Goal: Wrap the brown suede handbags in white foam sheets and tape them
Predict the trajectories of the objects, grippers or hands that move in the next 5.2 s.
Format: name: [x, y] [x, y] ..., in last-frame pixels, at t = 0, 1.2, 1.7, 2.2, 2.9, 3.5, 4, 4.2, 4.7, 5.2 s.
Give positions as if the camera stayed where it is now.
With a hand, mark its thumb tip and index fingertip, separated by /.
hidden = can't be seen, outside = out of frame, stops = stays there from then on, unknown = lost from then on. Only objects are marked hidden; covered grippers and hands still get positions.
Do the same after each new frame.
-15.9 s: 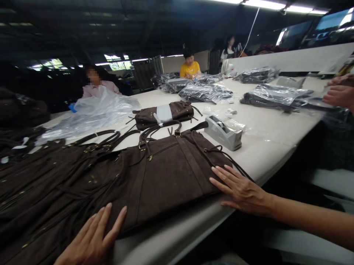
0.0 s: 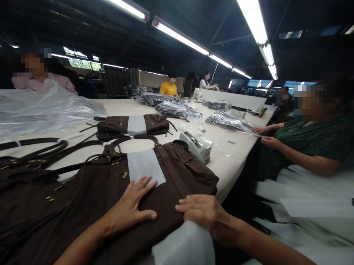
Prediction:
white foam sheet: [166, 213] [144, 181] [151, 190] [144, 184] [151, 189] [151, 201] [150, 202] [158, 203] [161, 199] [157, 194]
left hand: [156, 215]/[156, 183] [142, 177]/[145, 184] [155, 194]/[154, 195] [148, 184]/[145, 191] [150, 175]/[148, 186] [146, 176]/[148, 184] [148, 175]/[149, 186] [153, 179]/[151, 191] [152, 176]/[150, 189] [143, 173]/[144, 179]
right hand: [189, 226]/[182, 225] [151, 177]/[148, 180] [178, 240]/[182, 247] unknown

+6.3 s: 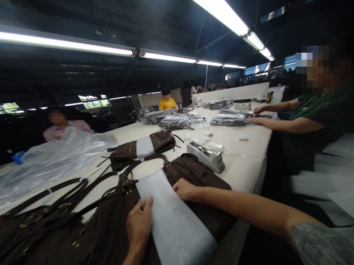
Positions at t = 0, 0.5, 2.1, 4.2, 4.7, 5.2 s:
white foam sheet: [171, 217] [171, 215] [168, 203] [165, 210] stops
piece of clear tape: hidden hidden hidden [208, 150] [216, 145] [227, 160]
left hand: [150, 196]/[151, 200] [156, 198]/[150, 200] [167, 209]/[163, 198] [177, 228]/[172, 205] unknown
right hand: [173, 199]/[173, 201] [178, 201]/[176, 202] [171, 206]/[165, 201] [207, 152]/[211, 154] [220, 151]/[224, 154] [227, 161]/[231, 167]

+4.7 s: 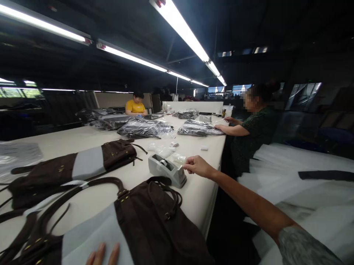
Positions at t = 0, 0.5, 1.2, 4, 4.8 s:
white foam sheet: [103, 261] [102, 261] outside hidden outside
piece of clear tape: [178, 160] [189, 174] [95, 230] [103, 222] hidden
piece of clear tape: hidden hidden hidden [176, 170] [85, 250]
right hand: [182, 167]/[186, 170] [189, 176]/[193, 182] [95, 221]/[92, 227] [176, 178]/[177, 182] [82, 245]/[80, 249]

